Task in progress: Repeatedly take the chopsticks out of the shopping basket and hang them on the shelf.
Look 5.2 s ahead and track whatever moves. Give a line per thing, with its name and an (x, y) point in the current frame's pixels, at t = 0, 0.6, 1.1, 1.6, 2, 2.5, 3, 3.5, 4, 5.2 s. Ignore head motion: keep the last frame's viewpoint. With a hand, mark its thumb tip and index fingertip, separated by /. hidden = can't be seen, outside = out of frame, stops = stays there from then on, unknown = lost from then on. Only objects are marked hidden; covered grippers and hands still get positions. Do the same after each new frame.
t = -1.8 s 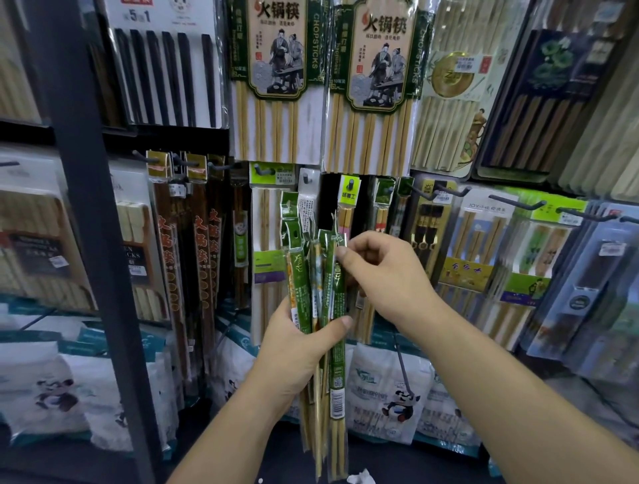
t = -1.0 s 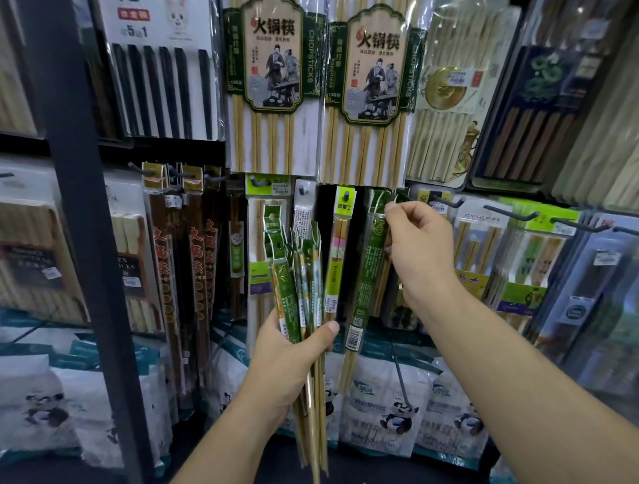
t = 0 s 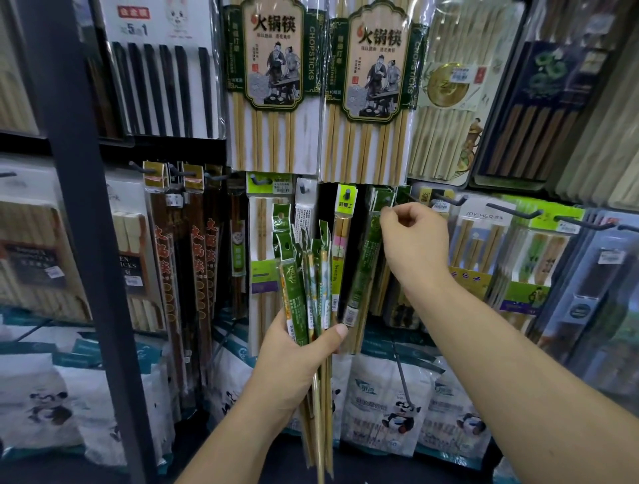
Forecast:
green chopstick pack: hidden (331, 340) (351, 321) (371, 302) (374, 274) hidden hidden hidden hidden hidden
blue-patterned chopstick pack: hidden hidden hidden (326, 347) (323, 348) (350, 317) (375, 299) (367, 278) (370, 275) hidden
orange-patterned chopstick pack: hidden hidden hidden hidden hidden hidden hidden hidden (331, 342) (365, 289)
left hand: (345, 328)/(328, 313) (353, 330)/(330, 304) (330, 312)/(326, 302) (332, 313)/(326, 308) (328, 313)/(324, 308) (333, 313)/(334, 312) (328, 313)/(327, 317) (328, 312)/(326, 315) (331, 314)/(333, 307) (327, 301)/(329, 319)
right hand: (388, 207)/(383, 222) (333, 243)/(334, 258) (373, 219)/(363, 232) (393, 207)/(390, 235) (391, 214)/(395, 237) (372, 222)/(360, 239) (394, 209)/(401, 233) (388, 210)/(395, 236) (336, 248)/(339, 274) (396, 203)/(395, 232)

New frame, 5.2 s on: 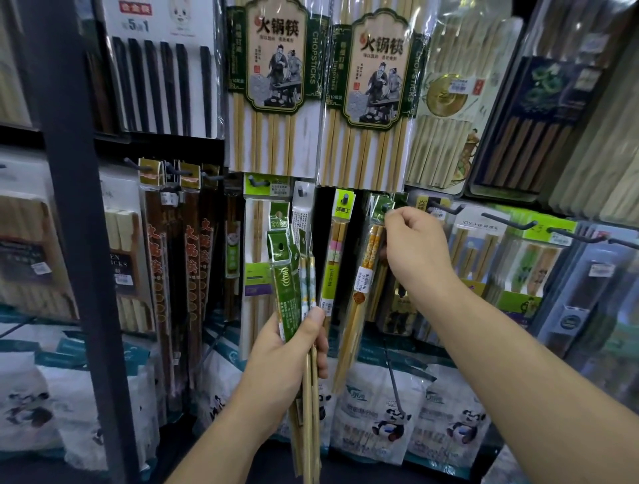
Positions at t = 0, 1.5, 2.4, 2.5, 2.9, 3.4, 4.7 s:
bundle of chopstick packs: (298, 337) (297, 340) (303, 318) (308, 318) (311, 307) (307, 313) (314, 333)
green chopstick pack: hidden (356, 305) (370, 282) (370, 282) hidden hidden hidden
blue-patterned chopstick pack: hidden (307, 344) (317, 323) (321, 325) (335, 316) (363, 308) hidden
left hand: (322, 306)/(323, 324) (318, 311)/(325, 307) (329, 300)/(339, 292) (337, 304)/(345, 299) (342, 294)/(345, 295) (333, 294)/(341, 294) (337, 293)/(351, 300)
right hand: (393, 209)/(391, 238) (390, 209)/(401, 245) (358, 235)/(361, 252) (340, 242)/(338, 247) (353, 228)/(353, 238) (390, 206)/(383, 225) (364, 224)/(361, 257)

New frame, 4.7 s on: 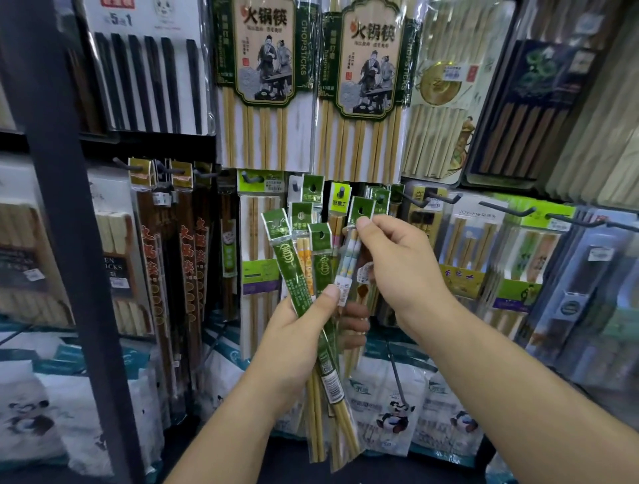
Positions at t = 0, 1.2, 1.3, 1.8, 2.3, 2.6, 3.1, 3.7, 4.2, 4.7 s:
bundle of chopstick packs: (315, 329) (312, 336) (312, 337) (312, 331) (309, 335) (307, 332) (309, 332) (310, 337) (316, 346) (304, 340)
blue-patterned chopstick pack: (337, 309) (369, 290) (362, 286) (363, 276) hidden hidden hidden hidden hidden hidden
green chopstick pack: (329, 339) (322, 348) (323, 349) (323, 347) (353, 309) (361, 295) (358, 289) (358, 275) (372, 279) hidden
orange-patterned chopstick pack: hidden hidden hidden hidden hidden hidden hidden hidden (329, 346) (369, 301)
left hand: (336, 288)/(351, 295) (328, 293)/(342, 305) (328, 292)/(342, 304) (336, 294)/(351, 303) (329, 291)/(351, 295) (325, 292)/(348, 309) (328, 294)/(346, 310) (324, 283)/(336, 313) (328, 280)/(341, 317) (314, 276)/(319, 309)
right hand: (361, 217)/(360, 251) (374, 205)/(390, 245) (374, 205)/(386, 243) (375, 208)/(385, 242) (370, 216)/(359, 237) (392, 191)/(385, 215) (391, 199)/(391, 229) (380, 213)/(394, 246) (348, 243)/(349, 275) (391, 202)/(391, 232)

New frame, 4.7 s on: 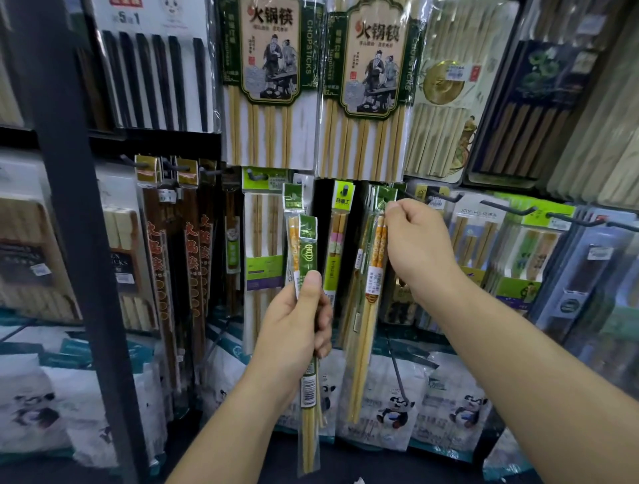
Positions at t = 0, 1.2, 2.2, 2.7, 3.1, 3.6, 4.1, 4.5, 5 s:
orange-patterned chopstick pack: (371, 297) (380, 277) (372, 275) stops
orange-patterned chopstick pack: hidden hidden (347, 308) (352, 309) (354, 309) (393, 310) (408, 298) (414, 271) (414, 271)
left hand: (318, 273)/(323, 305) (328, 281)/(334, 309) (356, 293)/(377, 304) (362, 298)/(381, 313) (360, 294)/(385, 312) (399, 293)/(420, 305) (406, 299)/(413, 297) (385, 269)/(376, 252) (371, 226)/(365, 229)
right hand: (394, 200)/(394, 230) (388, 206)/(397, 232) (435, 198)/(430, 231) (440, 196)/(434, 226) (436, 202)/(439, 240) (423, 211)/(415, 239) (432, 207)/(431, 236) (441, 220)/(437, 243) (394, 231)/(367, 220)

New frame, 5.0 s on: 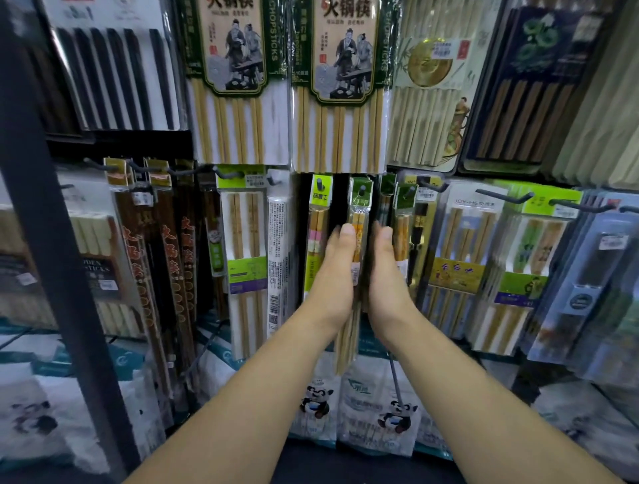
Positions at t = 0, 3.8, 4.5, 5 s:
orange-patterned chopstick pack: (353, 274) (350, 253) (346, 254) hidden
left hand: (352, 222)/(351, 225) (350, 259)/(347, 260) (335, 407)/(330, 380) outside
right hand: (377, 226)/(350, 215) (355, 266)/(353, 260) (337, 406)/(331, 394) outside

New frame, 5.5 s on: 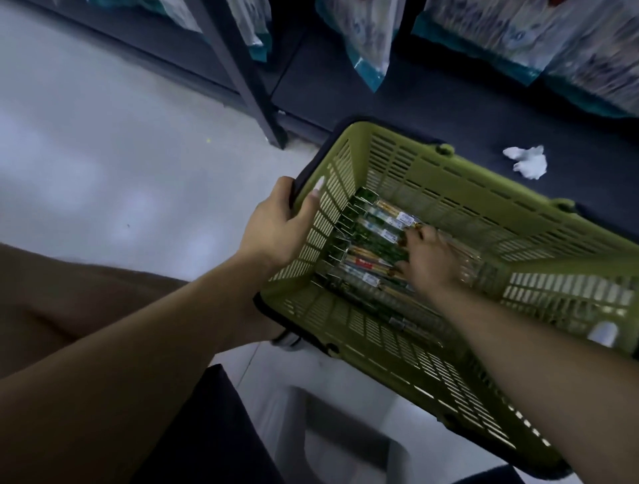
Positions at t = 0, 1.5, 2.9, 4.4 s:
bundle of chopstick packs: hidden (294, 211) (315, 222) (304, 223)
left hand: (315, 187)/(304, 198) (306, 164)/(305, 184) (333, 174)/(320, 185) (325, 187)/(312, 194)
right hand: (397, 264)/(410, 234) (394, 285)/(395, 278) (387, 244)/(388, 249) (390, 292)/(398, 290)

